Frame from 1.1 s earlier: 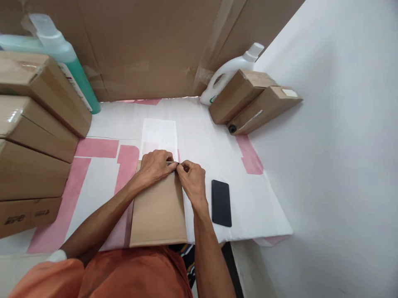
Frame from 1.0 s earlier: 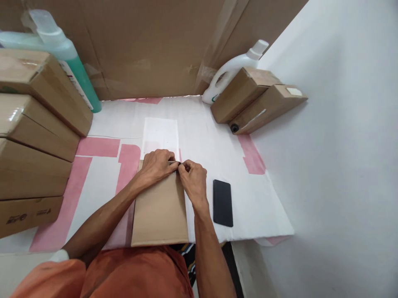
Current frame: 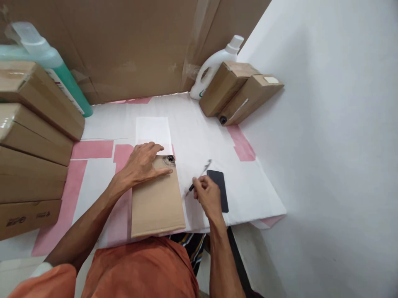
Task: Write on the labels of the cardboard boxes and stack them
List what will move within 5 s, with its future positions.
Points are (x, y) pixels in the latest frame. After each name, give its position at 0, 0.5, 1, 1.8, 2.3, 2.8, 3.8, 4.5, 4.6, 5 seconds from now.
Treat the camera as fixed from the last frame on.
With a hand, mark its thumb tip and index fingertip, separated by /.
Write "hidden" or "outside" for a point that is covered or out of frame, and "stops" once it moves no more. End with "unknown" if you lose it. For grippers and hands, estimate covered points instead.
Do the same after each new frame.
pen with black grip: (199, 178) (205, 163) (198, 166) (203, 162) (189, 163) (186, 175) stops
black smartphone: (218, 190) (218, 190) (218, 190) (218, 190) (218, 190) (218, 185) (184, 162) stops
left hand: (170, 169)/(165, 152) (170, 175)/(158, 159) (169, 174)/(159, 160) (170, 174)/(158, 159) (166, 170)/(156, 156) (166, 171)/(156, 156) (161, 169)/(156, 160) stops
right hand: (193, 177)/(195, 185) (199, 155)/(199, 161) (178, 158)/(178, 162) (184, 158)/(185, 165) (184, 173)/(189, 171) (210, 188)/(222, 188) (199, 153)/(171, 158) (195, 156)/(173, 160) stops

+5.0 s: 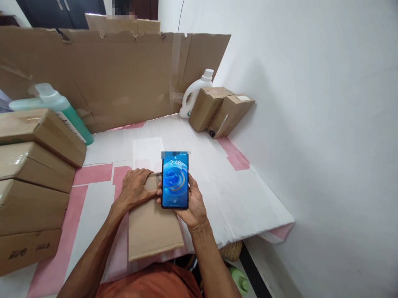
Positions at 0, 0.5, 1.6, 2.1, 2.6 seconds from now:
plain taped cardboard box: (154, 222) (154, 219) (154, 202) (161, 211) (123, 211)
black smartphone: (175, 180) (185, 180) (202, 201) stops
left hand: (158, 188)/(153, 178) (162, 189)/(154, 178) (127, 192)/(128, 179) (126, 190)/(135, 185) (84, 252)/(97, 233)
right hand: (185, 172)/(167, 177) (197, 173)/(176, 177) (210, 210)/(208, 210) (171, 244)/(174, 229) (130, 244)/(137, 206)

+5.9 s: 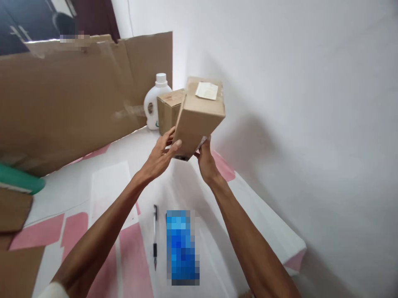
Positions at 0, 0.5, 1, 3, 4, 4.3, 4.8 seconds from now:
narrow cardboard box with white label: (199, 116) (77, 230) (86, 241) outside outside outside outside
left hand: (180, 141)/(180, 130) (65, 289)/(67, 257) (65, 241)/(91, 233) outside/(88, 272) (84, 286)/(95, 270) (81, 289)/(91, 276) outside/(92, 278)

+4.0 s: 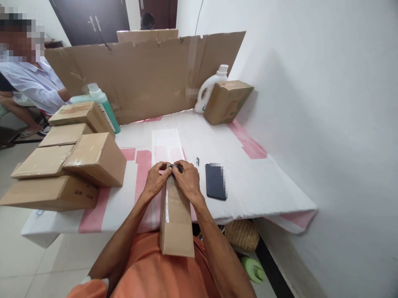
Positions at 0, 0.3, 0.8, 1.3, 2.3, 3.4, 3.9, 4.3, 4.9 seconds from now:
pen with black grip: (198, 164) (198, 164) (198, 164) (197, 169) (195, 167) (201, 161) (193, 176) stops
black smartphone: (216, 181) (216, 181) (216, 181) (216, 181) (216, 181) (216, 181) (214, 175) (214, 179) (205, 175)
left hand: (171, 168)/(172, 167) (168, 169)/(171, 168) (171, 173)/(172, 168) (175, 183)/(171, 167) stops
right hand: (174, 167)/(172, 166) (173, 168)/(171, 167) (174, 168)/(171, 170) (196, 179)/(198, 181) (174, 172)/(176, 174) (194, 169)/(197, 170) (201, 178)/(210, 175) (205, 187)/(222, 184) (203, 182)/(197, 172)

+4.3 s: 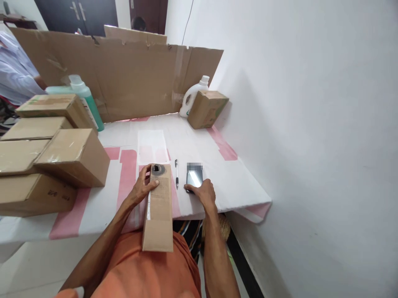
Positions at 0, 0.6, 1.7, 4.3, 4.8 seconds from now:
black smartphone: (194, 177) (186, 172) (165, 177) (196, 182) (196, 176)
narrow cardboard box with white label: (158, 208) (158, 208) (154, 216) (153, 207) (151, 205)
left hand: (158, 181)/(154, 165) (159, 180)/(155, 166) (155, 182)/(153, 165) (149, 178)/(147, 164) unknown
right hand: (186, 184)/(201, 182) (185, 178)/(180, 170) (173, 171)/(157, 172) (198, 180)/(200, 178) (163, 216)/(165, 183)

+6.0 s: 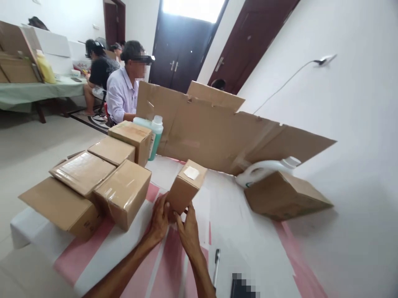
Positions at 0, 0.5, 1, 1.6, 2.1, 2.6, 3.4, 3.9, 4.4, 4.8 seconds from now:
narrow cardboard box with white label: (186, 187) (165, 159) (153, 153) stops
cardboard box with green print: (286, 197) (286, 197) (286, 197) (286, 197) (292, 197) (276, 196) (185, 199) (184, 206) (170, 226) (171, 229)
right hand: (176, 211)/(185, 197) (159, 182)/(165, 171) (152, 180)/(155, 166) (317, 216)/(310, 216) unknown

